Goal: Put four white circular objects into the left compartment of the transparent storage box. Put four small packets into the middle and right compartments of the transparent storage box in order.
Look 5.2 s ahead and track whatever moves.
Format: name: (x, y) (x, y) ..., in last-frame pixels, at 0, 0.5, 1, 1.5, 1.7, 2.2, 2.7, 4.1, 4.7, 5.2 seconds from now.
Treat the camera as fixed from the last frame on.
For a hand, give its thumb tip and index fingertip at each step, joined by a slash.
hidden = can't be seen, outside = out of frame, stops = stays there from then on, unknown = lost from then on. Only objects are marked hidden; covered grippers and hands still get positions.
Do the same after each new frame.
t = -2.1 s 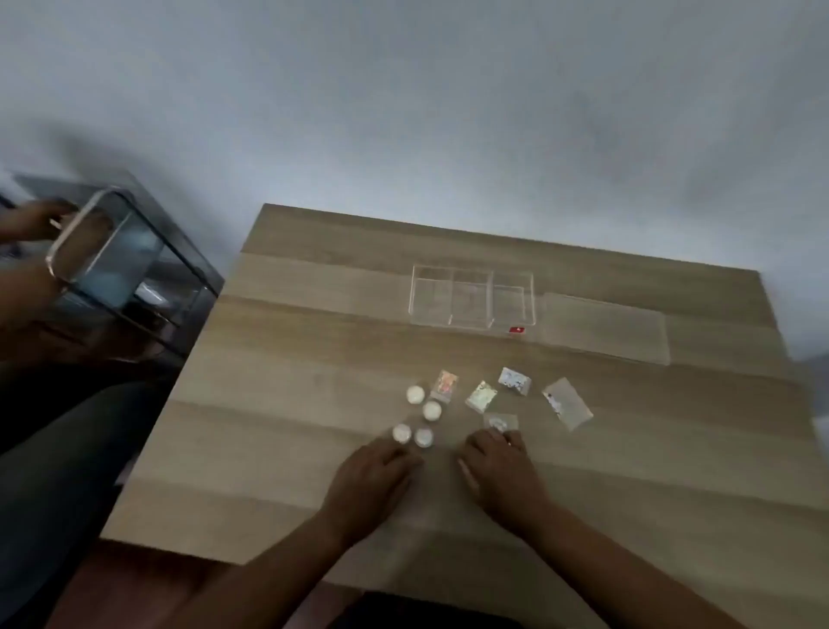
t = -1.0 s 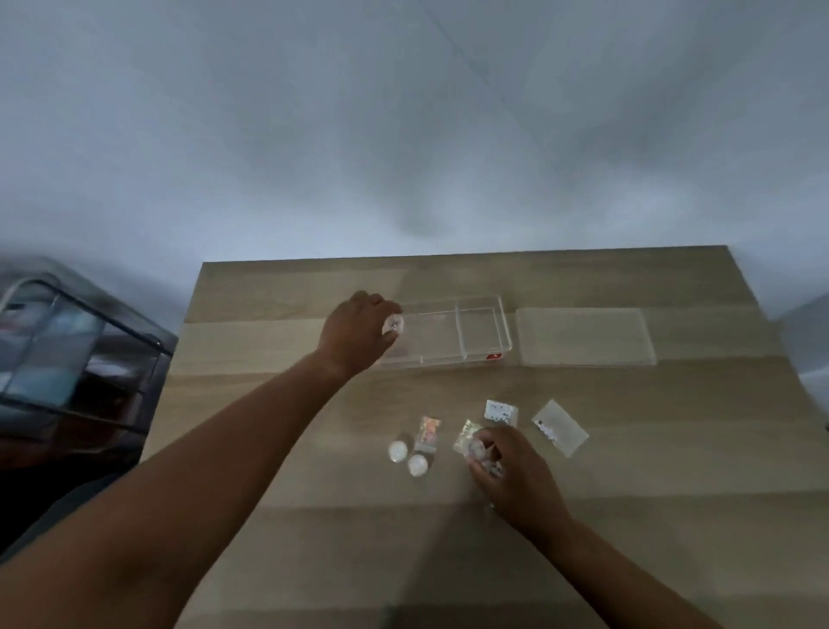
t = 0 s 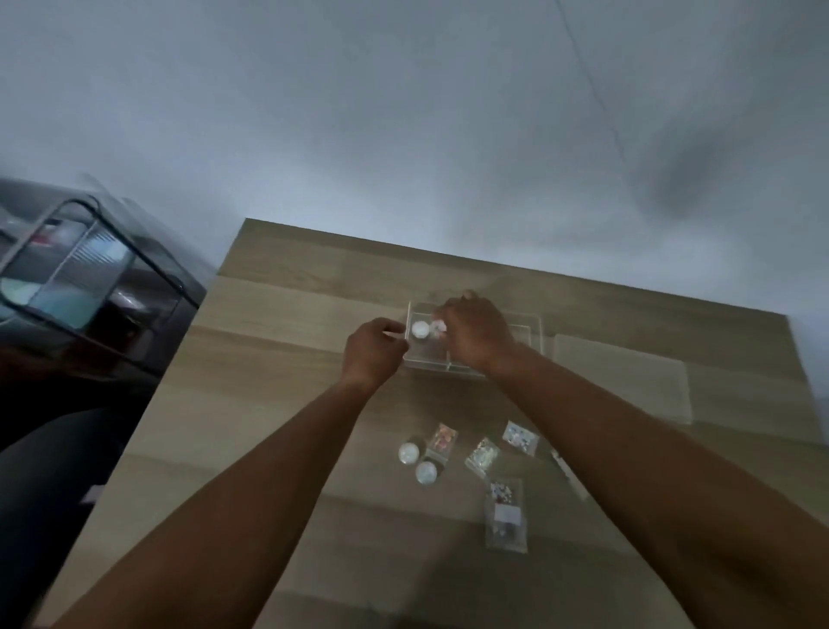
small round white jar: (409, 453) (409, 453) (411, 452) (402, 416) (416, 347) (427, 349) (417, 352) stops
small round white jar: (426, 472) (426, 472) (427, 473) (448, 466) (475, 450) (512, 440) (454, 324) (439, 345) stops
small yellow-green packet: (482, 457) (482, 457) (482, 457) (482, 457) (482, 457) (482, 457) (482, 457) (485, 454) (500, 450) (523, 445)
left hand: (403, 343)/(402, 330) (405, 342)/(402, 333) (389, 473)/(409, 440) (407, 420)/(406, 406) (422, 352)/(422, 337) (427, 348)/(439, 342) (407, 336)/(398, 320) (444, 442)/(444, 414) (447, 452)/(437, 445) (426, 431)/(432, 440)
right hand: (441, 328)/(440, 324) (438, 335)/(435, 328) (435, 488)/(430, 453) (443, 478)/(449, 458) (469, 463)/(480, 455) (505, 448)/(517, 442) (456, 331)/(457, 322) (480, 459)/(490, 445) (502, 442)/(510, 427) (533, 444)/(532, 445)

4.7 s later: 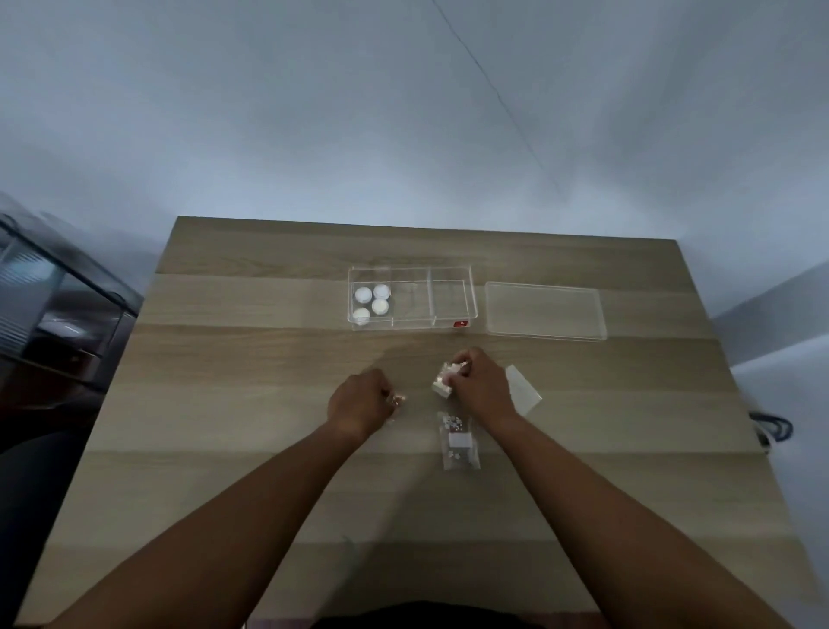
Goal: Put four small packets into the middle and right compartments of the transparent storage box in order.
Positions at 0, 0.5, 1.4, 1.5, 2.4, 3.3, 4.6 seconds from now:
small orange packet: (396, 399) (392, 387) (416, 306) stops
small yellow-green packet: (443, 385) (463, 379) (496, 354) (490, 333) (410, 305) stops
small blue-white packet: (452, 371) (459, 370) (495, 346) (488, 326) (407, 296) stops
clear packet with white label: (459, 441) (459, 441) (459, 441) (459, 441) (459, 441) (459, 441) (465, 331)
left hand: (398, 398)/(390, 394) (376, 382)/(384, 389) (408, 293)/(408, 293) (407, 284)/(410, 279) (344, 306)/(347, 295) (448, 410)/(430, 393) (453, 324)/(453, 311)
right hand: (446, 380)/(451, 366) (474, 378)/(473, 379) (506, 353)/(505, 350) (498, 333)/(501, 325) (420, 282)/(410, 279) (521, 386)/(522, 377) (532, 405)/(528, 398)

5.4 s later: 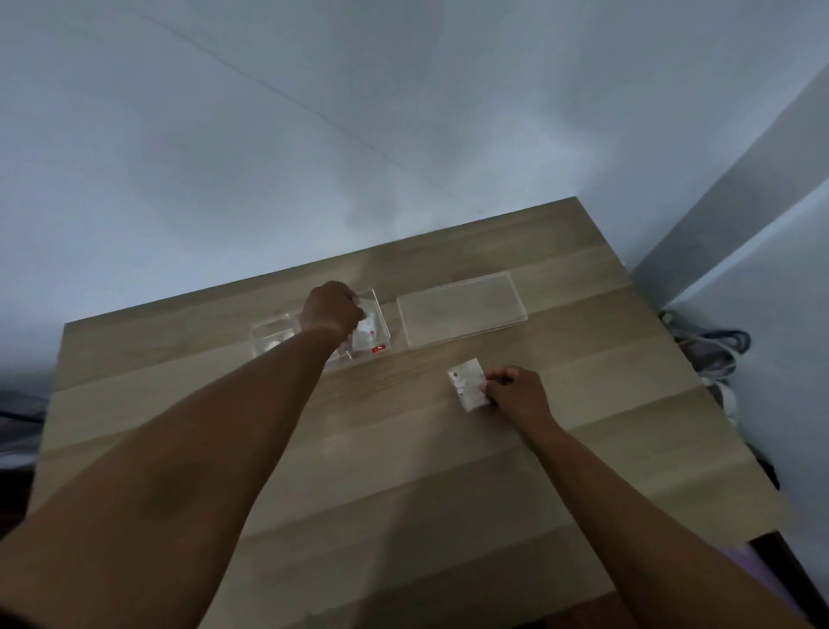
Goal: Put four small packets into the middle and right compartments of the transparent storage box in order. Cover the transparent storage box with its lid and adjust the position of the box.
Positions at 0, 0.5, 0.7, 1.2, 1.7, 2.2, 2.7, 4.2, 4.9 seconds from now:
translucent white packet: (470, 385) (390, 311) (362, 303) (352, 326) (357, 330) (361, 324) stops
transparent box lid: (461, 309) (461, 309) (461, 309) (461, 309) (461, 309) (461, 309) (464, 307) (316, 325) (316, 328)
left hand: (363, 317)/(358, 302) (284, 329)/(276, 304) (261, 358)/(240, 336) (256, 369)/(250, 346) (256, 369)/(251, 344) (316, 317)/(321, 303) (444, 333)/(411, 295) (260, 364)/(244, 339) (265, 373)/(247, 341)
right hand: (485, 388)/(483, 382) (404, 309)/(405, 308) (381, 303)/(382, 309) (354, 326)/(357, 307) (371, 321)/(362, 310) (453, 285)/(442, 281) (517, 316)/(523, 299) (372, 334)/(381, 312) (376, 344)/(378, 317)

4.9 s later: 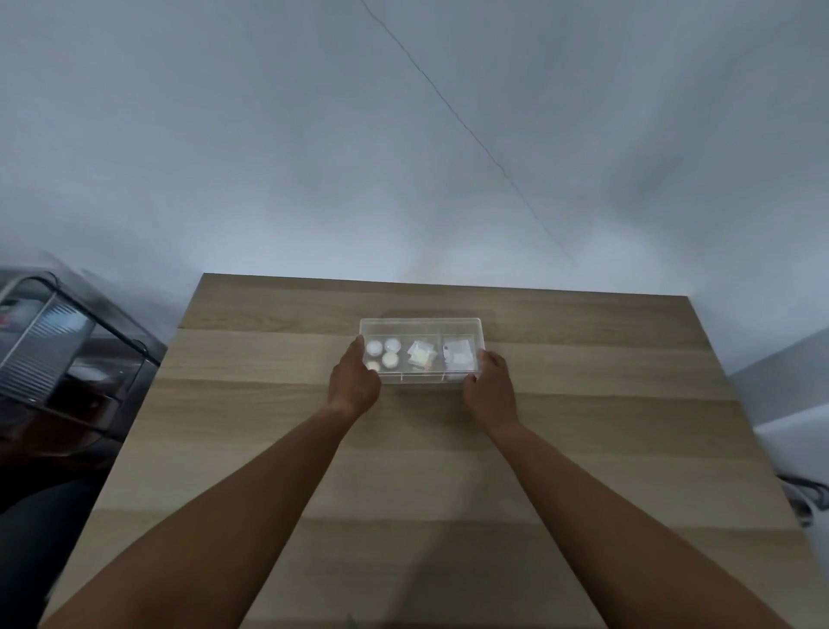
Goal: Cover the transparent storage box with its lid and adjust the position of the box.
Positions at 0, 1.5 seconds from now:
left hand: (367, 371)/(357, 337) (374, 463)/(353, 417)
right hand: (475, 377)/(481, 353) (470, 457)/(488, 417)

